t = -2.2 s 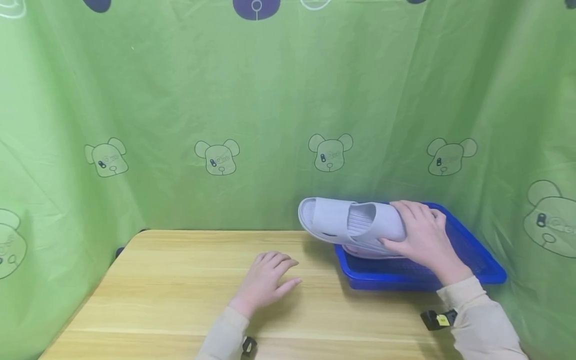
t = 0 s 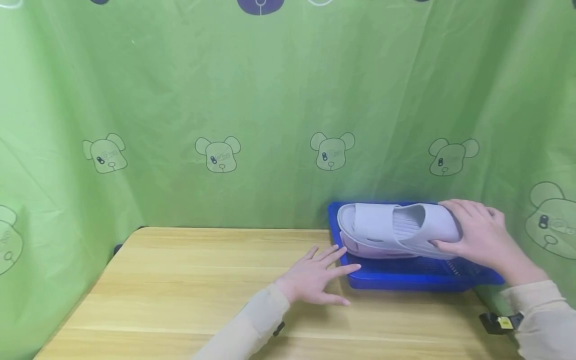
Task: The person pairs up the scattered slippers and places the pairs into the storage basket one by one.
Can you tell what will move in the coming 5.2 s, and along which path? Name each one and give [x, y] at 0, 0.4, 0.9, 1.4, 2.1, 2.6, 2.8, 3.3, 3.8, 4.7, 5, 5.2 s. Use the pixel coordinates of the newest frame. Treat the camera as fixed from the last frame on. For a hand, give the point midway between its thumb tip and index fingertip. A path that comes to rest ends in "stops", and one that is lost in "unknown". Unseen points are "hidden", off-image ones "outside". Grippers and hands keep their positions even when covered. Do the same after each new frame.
nested pair of gray slippers: [416, 228] [420, 231] [421, 238] [416, 242] [414, 247] [412, 249] [412, 249] [412, 249] stops
right hand: [448, 223] [453, 225] [455, 230] [445, 234] [442, 239] [438, 242] stops

